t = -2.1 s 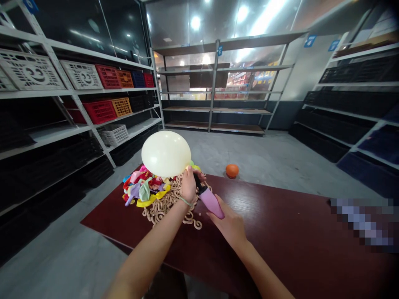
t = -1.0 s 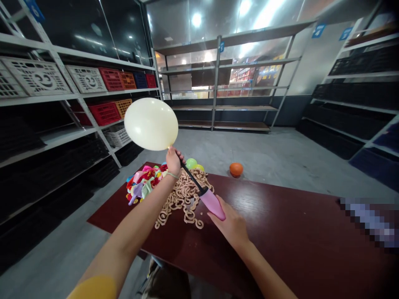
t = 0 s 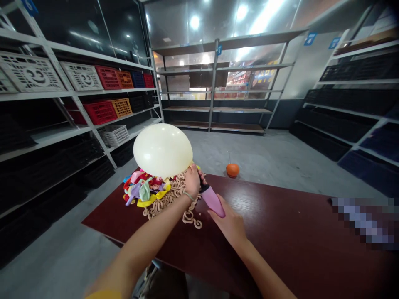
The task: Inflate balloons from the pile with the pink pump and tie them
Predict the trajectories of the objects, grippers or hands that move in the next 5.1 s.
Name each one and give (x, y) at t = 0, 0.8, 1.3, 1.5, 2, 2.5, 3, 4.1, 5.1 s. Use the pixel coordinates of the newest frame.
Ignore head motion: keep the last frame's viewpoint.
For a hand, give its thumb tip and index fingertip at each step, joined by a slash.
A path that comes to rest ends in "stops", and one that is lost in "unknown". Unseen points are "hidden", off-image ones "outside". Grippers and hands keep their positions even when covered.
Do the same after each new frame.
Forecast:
cream balloon: (163, 150) (162, 146) (152, 149) (154, 144) (210, 161) (229, 172) (230, 170) (202, 137) (197, 152)
pink hand pump: (211, 199) (206, 202) (199, 201) (190, 204) stops
left hand: (196, 161)/(199, 170) (187, 168)/(192, 175) (165, 170)/(171, 174) (174, 172)/(177, 179) (198, 186)/(197, 188) (203, 190)/(202, 190) (205, 190)/(204, 193) (189, 175)/(190, 177) (184, 173)/(185, 174)
right hand: (212, 210)/(216, 194) (212, 211)/(214, 195) (210, 212)/(208, 197) (208, 214)/(201, 202) (206, 205)/(192, 196) (205, 189)/(198, 178) (207, 186)/(203, 181) (201, 174)/(181, 170) (207, 173)/(203, 174)

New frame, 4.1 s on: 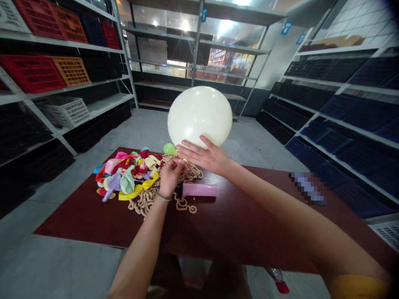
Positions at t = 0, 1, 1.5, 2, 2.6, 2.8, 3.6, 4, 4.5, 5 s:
cream balloon: (199, 118) (190, 135) (215, 157) (225, 161) (219, 153) (214, 151) (210, 148) (200, 142) (200, 142) (214, 150)
short tan cord: hidden (199, 164) (202, 149) (193, 161) (190, 162) (190, 162) (192, 163) (193, 166) (191, 167) (201, 166)
left hand: (184, 161)/(184, 164) (176, 159)/(176, 161) (193, 170)/(194, 169) (194, 172)/(196, 169) (192, 169)/(193, 170) (192, 168)/(192, 170) (189, 165)/(188, 167) (188, 166)/(188, 167) (186, 165)/(186, 167) (195, 163)/(192, 166)
right hand: (198, 160)/(176, 157) (202, 158)/(197, 159) (210, 134)/(204, 128) unknown

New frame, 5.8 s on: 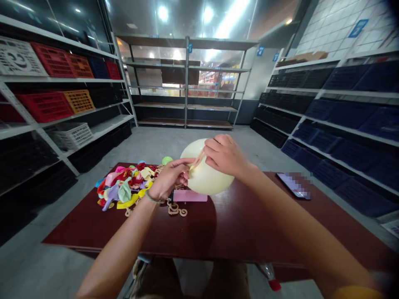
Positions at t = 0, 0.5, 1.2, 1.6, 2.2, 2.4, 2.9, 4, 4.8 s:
cream balloon: (207, 169) (212, 176) (224, 196) (223, 184) (205, 168) (199, 158) (195, 147) (190, 156) (194, 156)
short tan cord: (198, 160) (200, 167) (197, 172) (194, 164) (197, 163) (200, 167) (186, 160) (185, 172) (184, 178)
left hand: (190, 170)/(197, 162) (200, 173)/(198, 179) (203, 180)/(197, 191) (191, 166)/(192, 182) (189, 164)/(192, 172) (191, 168)/(188, 173) (196, 176)/(193, 176) (189, 171)/(186, 174) (193, 176)/(192, 173)
right hand: (207, 154)/(206, 157) (206, 158)/(205, 165) (186, 161)/(198, 167) (200, 155)/(201, 157) (209, 160)/(203, 163) (214, 170)/(208, 173) (197, 167)/(194, 169) (196, 171)/(195, 172) (198, 171)/(199, 174)

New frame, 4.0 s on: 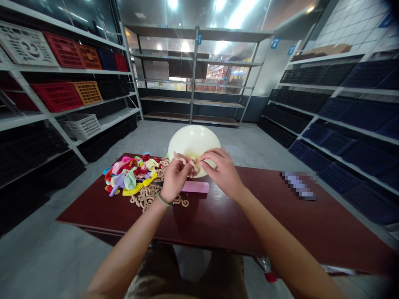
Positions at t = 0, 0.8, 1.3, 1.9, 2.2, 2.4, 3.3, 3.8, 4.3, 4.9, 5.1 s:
cream balloon: (195, 148) (198, 148) (202, 143) (206, 146) (203, 144) (200, 138) (214, 128) (225, 125) (171, 144) stops
short tan cord: (189, 163) (188, 168) (191, 164) (190, 164) (192, 165) (193, 164) (210, 169) (219, 163) hidden hidden hidden
left hand: (193, 162)/(190, 164) (197, 167)/(195, 164) (194, 162)/(193, 162) (194, 160)/(192, 162) (194, 161)/(192, 163) (194, 161)/(192, 164) (214, 170)/(212, 169) (208, 153)/(204, 137) (197, 152)/(191, 138) (162, 158)/(164, 154) (135, 172)/(137, 169)
right hand: (200, 162)/(199, 163) (202, 162)/(203, 165) (213, 160)/(212, 162) (207, 161)/(204, 162) (210, 163)/(208, 165) (211, 164)/(209, 166) (231, 148)/(250, 138) (235, 147)/(257, 136) unknown

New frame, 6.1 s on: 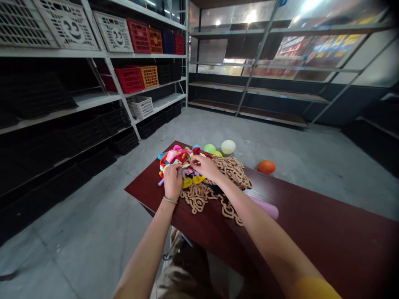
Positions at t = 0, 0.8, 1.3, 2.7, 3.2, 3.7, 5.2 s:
pink hand pump: (259, 206) (259, 206) (239, 198) (253, 195) (245, 195) (244, 194) (238, 198)
pale mint balloon: (185, 165) (272, 184) (229, 163) (219, 163) (215, 165) (206, 155) (197, 124)
left hand: (181, 169)/(183, 167) (260, 178)/(274, 179) (238, 165)/(235, 158) (229, 164)/(225, 163) (224, 162)/(226, 166) (211, 146)/(217, 154) (211, 135)/(212, 141)
right hand: (193, 165)/(190, 165) (277, 188)/(275, 184) (248, 204)/(243, 190) (259, 205)/(258, 186) (249, 205)/(251, 189) (249, 207)/(252, 189) (244, 210)/(246, 195)

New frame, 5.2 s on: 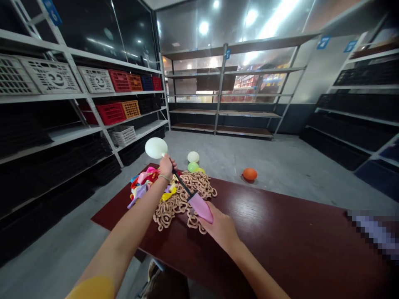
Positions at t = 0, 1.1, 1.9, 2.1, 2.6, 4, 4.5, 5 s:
pink hand pump: (200, 207) (203, 205) (212, 201) (212, 202) (213, 201) (213, 203) (214, 203) (206, 208)
pale mint balloon: (156, 148) (171, 157) (145, 151) (164, 161) (139, 154) (154, 166) (165, 169) (166, 170)
left hand: (172, 155)/(173, 159) (182, 161)/(183, 167) (166, 157)/(169, 163) (182, 167)/(186, 173) (162, 158)/(167, 164) (174, 168)/(178, 173) (187, 176)/(191, 184) (185, 180)/(187, 187)
right hand: (204, 217)/(206, 203) (205, 217)/(206, 199) (219, 209)/(218, 197) (220, 211)/(220, 199) (222, 208)/(219, 195) (222, 213)/(219, 200) (223, 217)/(220, 203) (213, 219)/(215, 206)

